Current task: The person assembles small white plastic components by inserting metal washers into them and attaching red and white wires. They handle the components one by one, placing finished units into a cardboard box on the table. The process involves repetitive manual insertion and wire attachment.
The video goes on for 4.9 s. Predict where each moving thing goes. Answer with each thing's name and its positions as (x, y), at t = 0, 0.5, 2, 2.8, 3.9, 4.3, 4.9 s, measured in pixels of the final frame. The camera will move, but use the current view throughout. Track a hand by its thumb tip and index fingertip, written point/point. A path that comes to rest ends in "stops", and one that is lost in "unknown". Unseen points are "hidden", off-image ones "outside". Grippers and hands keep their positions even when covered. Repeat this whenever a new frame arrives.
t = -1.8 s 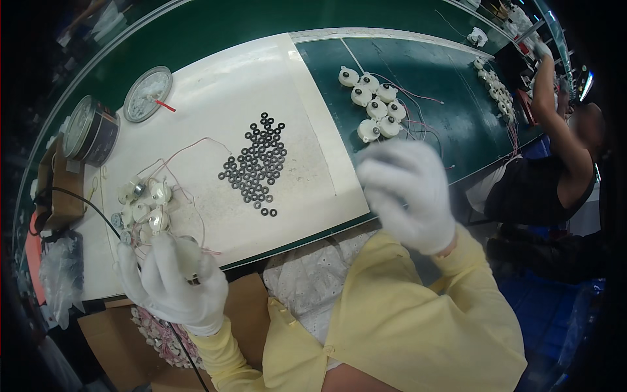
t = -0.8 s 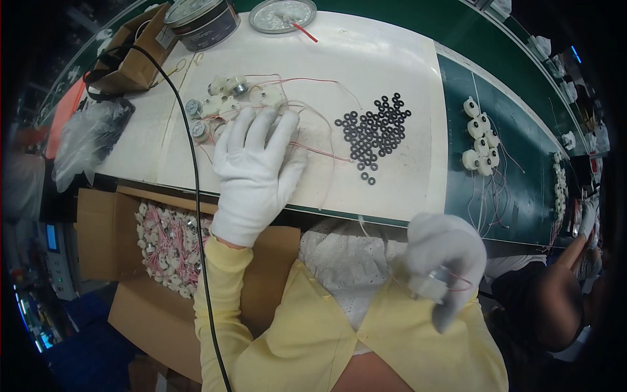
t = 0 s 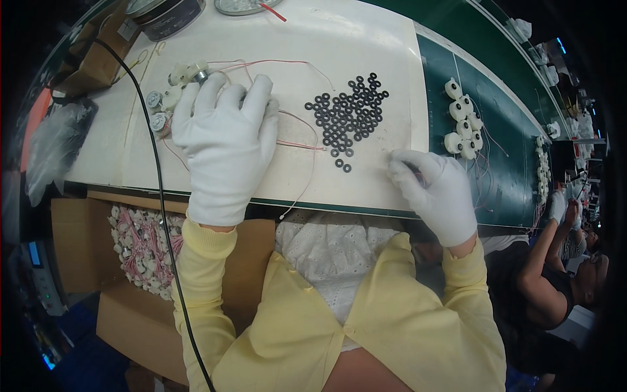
white geared motor with wires: (409, 172) (373, 173) (403, 172) (435, 189) (463, 165) stops
white geared motor with wires: (271, 106) (268, 111) (258, 139) (245, 139) stops
left hand: (267, 105)/(265, 84) (268, 112)/(259, 87) (260, 135)/(256, 111) (254, 136)/(249, 112) (246, 136)/(242, 112) stops
right hand: (397, 170)/(395, 156) (378, 182)/(369, 160) (411, 166)/(402, 156) (428, 186)/(437, 176) (454, 193)/(459, 186) (461, 211)/(465, 204) (439, 133)/(470, 90)

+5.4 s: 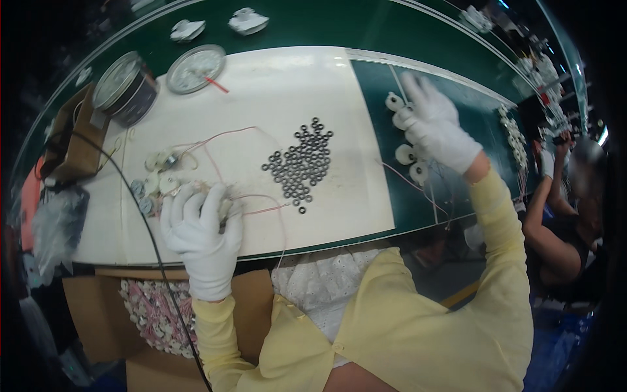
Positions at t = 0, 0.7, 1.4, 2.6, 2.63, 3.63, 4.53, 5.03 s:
white geared motor with wires: (225, 208) (288, 197) (352, 187) (342, 215) (342, 215) (445, 158) (424, 111) hidden
white geared motor with wires: hidden hidden hidden hidden hidden (244, 250) (240, 245) (291, 232)
left hand: (230, 202)/(221, 185) (328, 229)/(321, 203) (193, 155)/(184, 161) (262, 232)/(248, 213) (261, 233)/(248, 213) (250, 241)/(239, 217) (242, 242)/(233, 220) (331, 284)/(325, 275)
right hand: (394, 118)/(400, 78) (319, 177)/(283, 210) (349, 184)/(340, 176) (338, 224)/(343, 206) (340, 225)/(345, 208) (441, 170)/(433, 145) (436, 119)/(414, 90) (420, 112)/(334, 127)

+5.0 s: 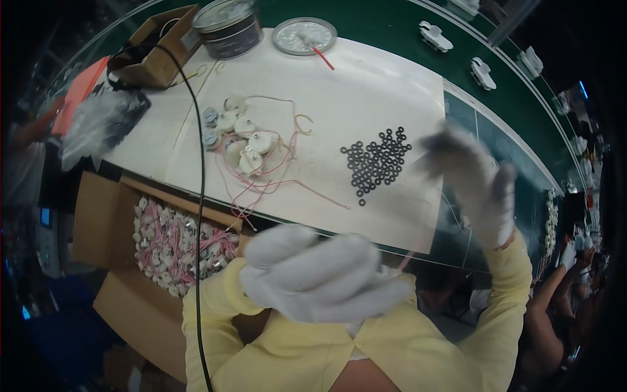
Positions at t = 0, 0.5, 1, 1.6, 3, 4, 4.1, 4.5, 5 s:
white geared motor with wires: (345, 217) (405, 226) (410, 206) (387, 202) (371, 201) (374, 207) (382, 213) (383, 226) (401, 210)
left hand: (375, 274)/(376, 263) (252, 152)/(245, 144) (276, 160)/(280, 143) (283, 168)/(282, 142) (283, 168)/(280, 142) (283, 169)/(280, 143) (282, 168)/(279, 142) (282, 169)/(278, 144) (276, 168)/(275, 142)
right hand: (500, 160)/(424, 142) (396, 220)/(388, 216) (404, 213)/(405, 192) (385, 201)/(380, 185) (384, 206)/(360, 193) (378, 213)/(372, 197) (391, 224)/(384, 208) (389, 224)/(390, 212) (419, 195)/(427, 178)

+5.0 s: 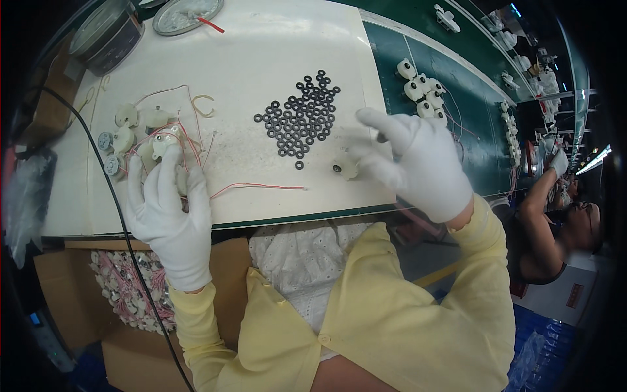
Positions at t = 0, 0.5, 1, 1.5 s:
white geared motor with wires: (346, 167) (357, 148) (463, 156) (442, 104)
right hand: (362, 143)/(366, 121) (356, 153)/(364, 108) (446, 164)/(450, 132) (451, 117)/(442, 96)

